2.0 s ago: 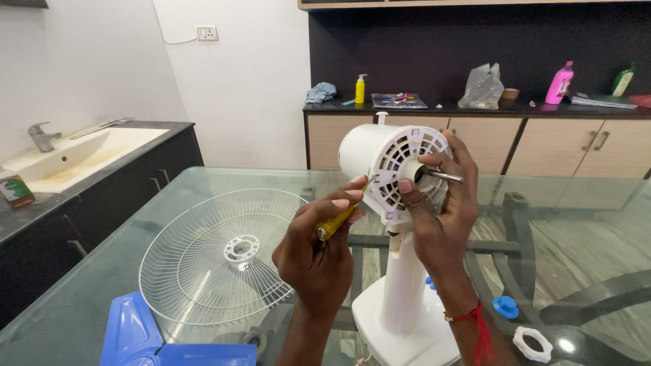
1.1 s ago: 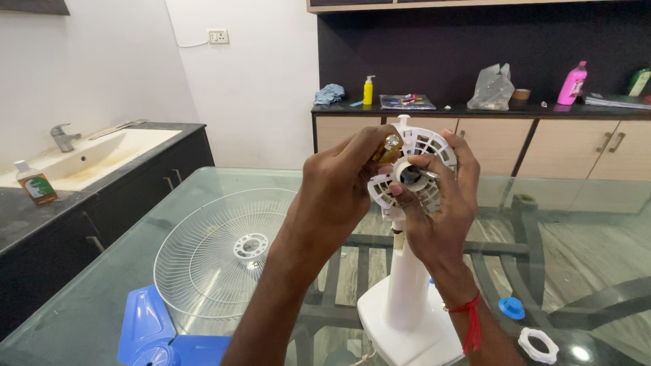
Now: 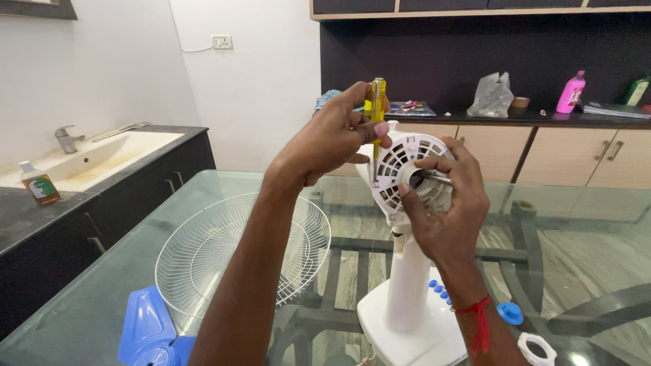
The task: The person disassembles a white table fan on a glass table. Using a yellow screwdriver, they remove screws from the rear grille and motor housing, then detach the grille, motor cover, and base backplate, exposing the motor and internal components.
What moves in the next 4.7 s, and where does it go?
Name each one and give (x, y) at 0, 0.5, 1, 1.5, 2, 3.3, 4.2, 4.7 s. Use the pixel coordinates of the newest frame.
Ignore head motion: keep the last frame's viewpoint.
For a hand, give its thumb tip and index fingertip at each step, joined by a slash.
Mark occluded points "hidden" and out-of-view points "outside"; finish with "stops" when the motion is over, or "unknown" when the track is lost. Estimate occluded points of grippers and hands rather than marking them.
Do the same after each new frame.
yellow screwdriver: (377, 120) (382, 121) (388, 121) (392, 120) (315, 158) (355, 176) (332, 204) (348, 199)
left hand: (387, 126)/(385, 106) (390, 127)/(386, 106) (398, 129)/(390, 107) (404, 129)/(391, 102) (319, 153)/(309, 142) (360, 176)/(344, 163) (342, 202)/(318, 200) (339, 202)/(333, 197)
right hand: (397, 182)/(421, 161) (381, 190)/(423, 164) (379, 185)/(466, 149) (382, 186)/(437, 166) (404, 187)/(454, 158) (423, 186)/(441, 147) (401, 193)/(436, 150) (405, 206)/(471, 152)

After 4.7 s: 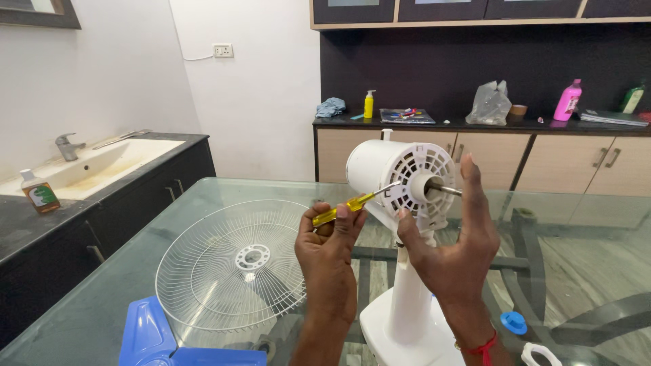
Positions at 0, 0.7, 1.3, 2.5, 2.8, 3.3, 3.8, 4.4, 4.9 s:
yellow screwdriver: (350, 206) (360, 208) (515, 80) (459, 100) (475, 142) (480, 142) (483, 128) (481, 129) (484, 136)
left hand: (340, 209)/(334, 205) (365, 209)/(348, 203) (402, 183)/(365, 159) (412, 163)/(397, 150) (415, 163)/(398, 148) (412, 167)/(396, 151) (421, 170)/(414, 151) (419, 168)/(413, 150) (418, 174)/(416, 151)
right hand: (406, 213)/(471, 160) (401, 214)/(389, 195) (469, 100)/(515, 60) (429, 136)/(476, 51) (436, 152)/(505, 123) (438, 154)/(502, 124) (445, 141)/(504, 106) (444, 143)/(498, 107) (447, 146)/(505, 113)

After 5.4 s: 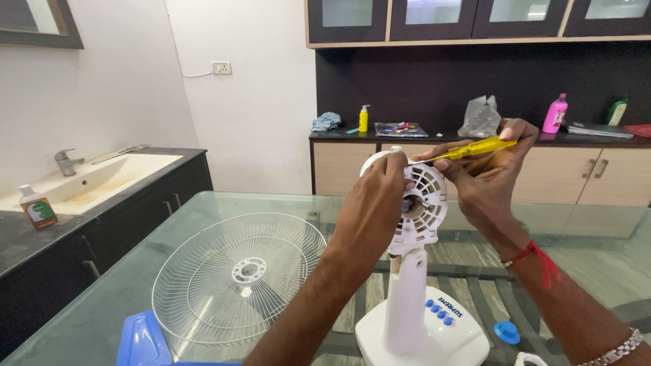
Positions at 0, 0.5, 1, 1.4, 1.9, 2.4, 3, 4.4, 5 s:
yellow screwdriver: (468, 150) (468, 152) (471, 161) (450, 180) (459, 150) (462, 146) (482, 144) (406, 141) (419, 129)
right hand: (438, 160)/(486, 132) (437, 160)/(486, 135) (443, 160)/(490, 149) (434, 186)/(466, 187) (440, 159)/(479, 136) (434, 156)/(478, 128) (458, 143)/(508, 134) (399, 133)/(404, 143) (413, 120)/(419, 104)

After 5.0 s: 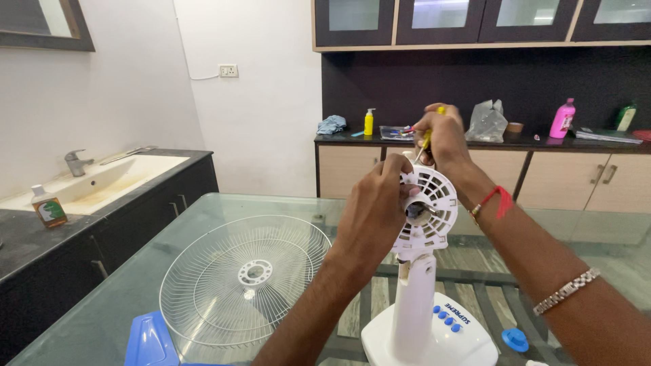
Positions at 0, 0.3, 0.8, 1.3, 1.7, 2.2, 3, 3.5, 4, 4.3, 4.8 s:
yellow screwdriver: (428, 134) (504, 119) (473, 188) (479, 214) (485, 221) (482, 225) (493, 236) (544, 275) (608, 318) (601, 341) (623, 365)
white slotted round motor cover: (420, 210) (419, 210) (413, 205) (413, 201) (419, 204) (423, 206) (430, 213) (472, 255) (530, 319) (544, 340) outside
left hand: (417, 188)/(410, 173) (413, 182)/(396, 156) (383, 195)/(376, 184) (382, 222)/(372, 198) (384, 221)/(376, 197) (389, 225)/(376, 195) (391, 235)/(375, 202) (431, 281)/(416, 247) (463, 330)/(455, 307) outside/(457, 335) outside/(469, 358)
right hand: (422, 125)/(429, 110) (481, 109)/(490, 87) (442, 190)/(445, 186) (447, 215)/(448, 203) (459, 218)/(456, 215) (463, 219)/(457, 215) (479, 228)/(473, 225) (520, 267)/(513, 256) (563, 319)/(561, 324) (569, 346)/(580, 362) outside

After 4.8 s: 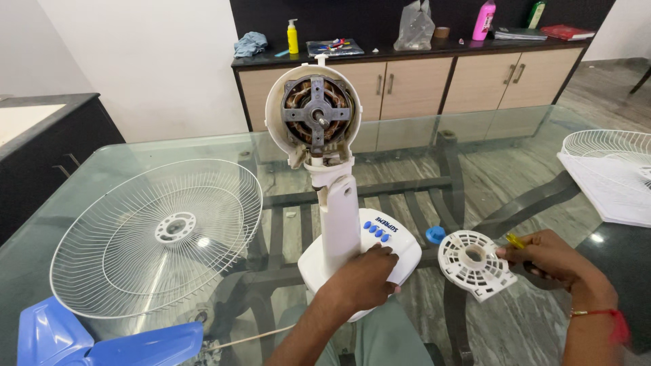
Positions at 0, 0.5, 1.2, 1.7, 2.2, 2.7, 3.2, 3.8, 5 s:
yellow screwdriver: (519, 244) (522, 269) (520, 259) (450, 293) (459, 318) (444, 308) stops
white slotted round motor cover: (475, 263) (492, 295) (474, 276) (479, 280) stops
left hand: (397, 292)/(395, 265) (396, 288)/(392, 262) (396, 292)/(392, 263) (396, 295)/(391, 263) (396, 299)/(387, 270) (414, 270)/(417, 248) (305, 178)/(297, 167) (333, 185)/(296, 142) (328, 183)/(273, 123)
right hand: (497, 252)/(513, 263) (511, 286)/(535, 295) (497, 271)/(524, 284) (442, 299)/(454, 289) (456, 315)/(466, 290) (425, 234)/(432, 233) (395, 163)/(405, 163) (356, 175)/(353, 136) (360, 74)/(334, 85)

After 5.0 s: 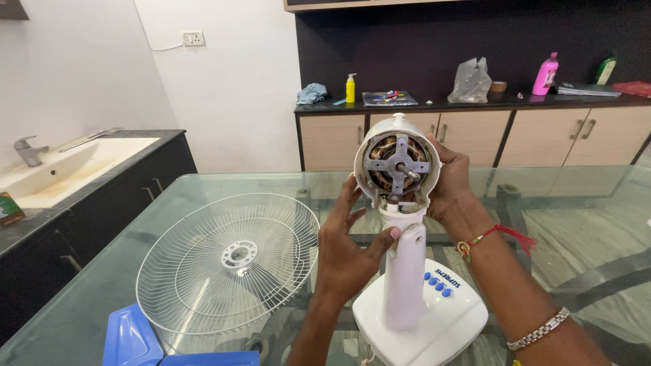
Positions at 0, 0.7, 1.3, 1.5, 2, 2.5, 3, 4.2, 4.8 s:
white table fan body: (405, 242) (402, 241) (404, 238) (403, 239) (400, 227) (405, 221) stops
blue fan blades: (140, 351) (140, 351) (140, 351) (140, 351) (140, 351) (140, 351) (140, 351) outside outside
left hand: (399, 231)/(352, 173) (399, 225)/(350, 169) (366, 209)/(364, 185) (343, 206)/(366, 196) (316, 203)/(324, 190) (313, 199)/(320, 188) (327, 306)/(307, 262) outside/(229, 330) outside/(247, 327)
right hand: (430, 133)/(405, 140) (429, 154)/(392, 158) (371, 260)/(413, 212) (379, 237)/(412, 200) (384, 236)/(390, 207) (415, 238)/(401, 200) (410, 258)/(426, 247) outside (387, 247)/(431, 201)

